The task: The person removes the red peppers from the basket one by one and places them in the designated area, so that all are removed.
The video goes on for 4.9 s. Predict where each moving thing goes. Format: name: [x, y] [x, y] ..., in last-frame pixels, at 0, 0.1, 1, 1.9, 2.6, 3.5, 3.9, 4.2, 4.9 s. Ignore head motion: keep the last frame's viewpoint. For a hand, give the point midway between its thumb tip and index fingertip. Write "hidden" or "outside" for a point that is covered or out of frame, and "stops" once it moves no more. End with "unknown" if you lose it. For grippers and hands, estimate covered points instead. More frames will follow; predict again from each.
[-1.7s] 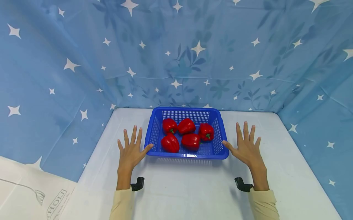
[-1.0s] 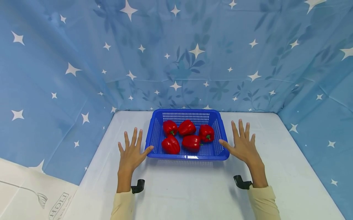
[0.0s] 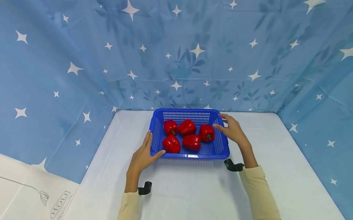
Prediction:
red bell pepper: [207, 133] [207, 133] [207, 133] [206, 133] [205, 132] [206, 122] [207, 120] [210, 119] [215, 118]
right hand: [219, 120] [217, 121] [208, 126] [207, 129] [207, 128] [210, 118] [212, 115] [215, 113] [218, 113]

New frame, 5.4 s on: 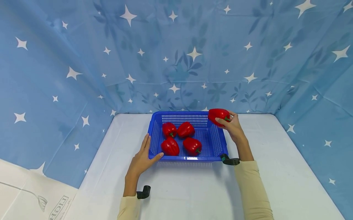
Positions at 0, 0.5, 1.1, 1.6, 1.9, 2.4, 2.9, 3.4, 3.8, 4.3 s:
red bell pepper: [219, 117] [231, 118] [237, 129] stops
right hand: [226, 114] [238, 116] [243, 126] [242, 129] [242, 128] [242, 129] [243, 129] [244, 129] [245, 128] [246, 118]

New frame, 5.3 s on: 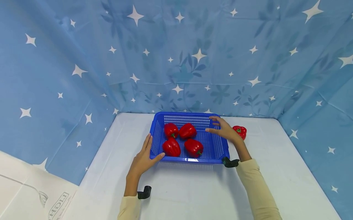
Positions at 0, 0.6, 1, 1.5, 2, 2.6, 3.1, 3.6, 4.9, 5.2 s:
red bell pepper: [194, 147] [194, 147] [194, 147] [194, 147] [193, 148] [193, 147] [194, 145] [195, 143] [200, 130] [201, 129]
right hand: [211, 124] [202, 138] [199, 142] [196, 143] [194, 145] [194, 145] [195, 143] [195, 141] [203, 127] [204, 127]

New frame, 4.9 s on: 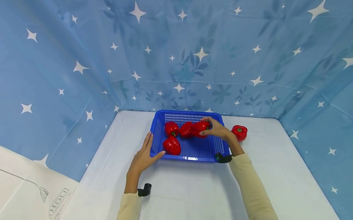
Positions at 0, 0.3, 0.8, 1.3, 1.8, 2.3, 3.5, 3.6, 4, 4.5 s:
red bell pepper: [201, 129] [202, 128] [207, 126] [220, 120] [233, 116] [245, 115] [262, 133] [260, 134] [256, 138] [255, 137]
right hand: [204, 127] [205, 127] [212, 123] [224, 115] [240, 112] [251, 111] [270, 130] [268, 131] [262, 135] [263, 134]

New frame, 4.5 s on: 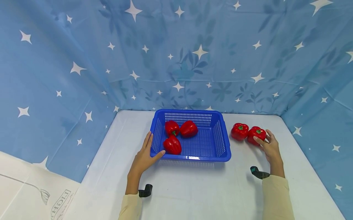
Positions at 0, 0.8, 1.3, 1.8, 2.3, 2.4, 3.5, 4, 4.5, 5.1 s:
right hand: [265, 132] [266, 132] [271, 130] [259, 122] [231, 112] [224, 112] [198, 123] [196, 123] [196, 125] [195, 126]

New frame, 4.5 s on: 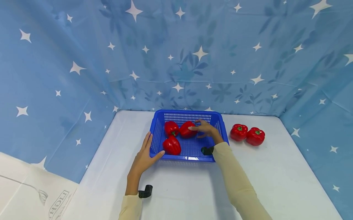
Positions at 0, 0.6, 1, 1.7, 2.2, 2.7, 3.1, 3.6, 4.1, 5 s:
red bell pepper: [188, 130] [188, 130] [188, 130] [190, 131] [196, 126] [201, 122] [206, 120] [211, 119] [227, 120] [251, 136]
right hand: [195, 125] [194, 127] [194, 127] [195, 127] [198, 122] [201, 117] [208, 115] [215, 114] [231, 116] [253, 133]

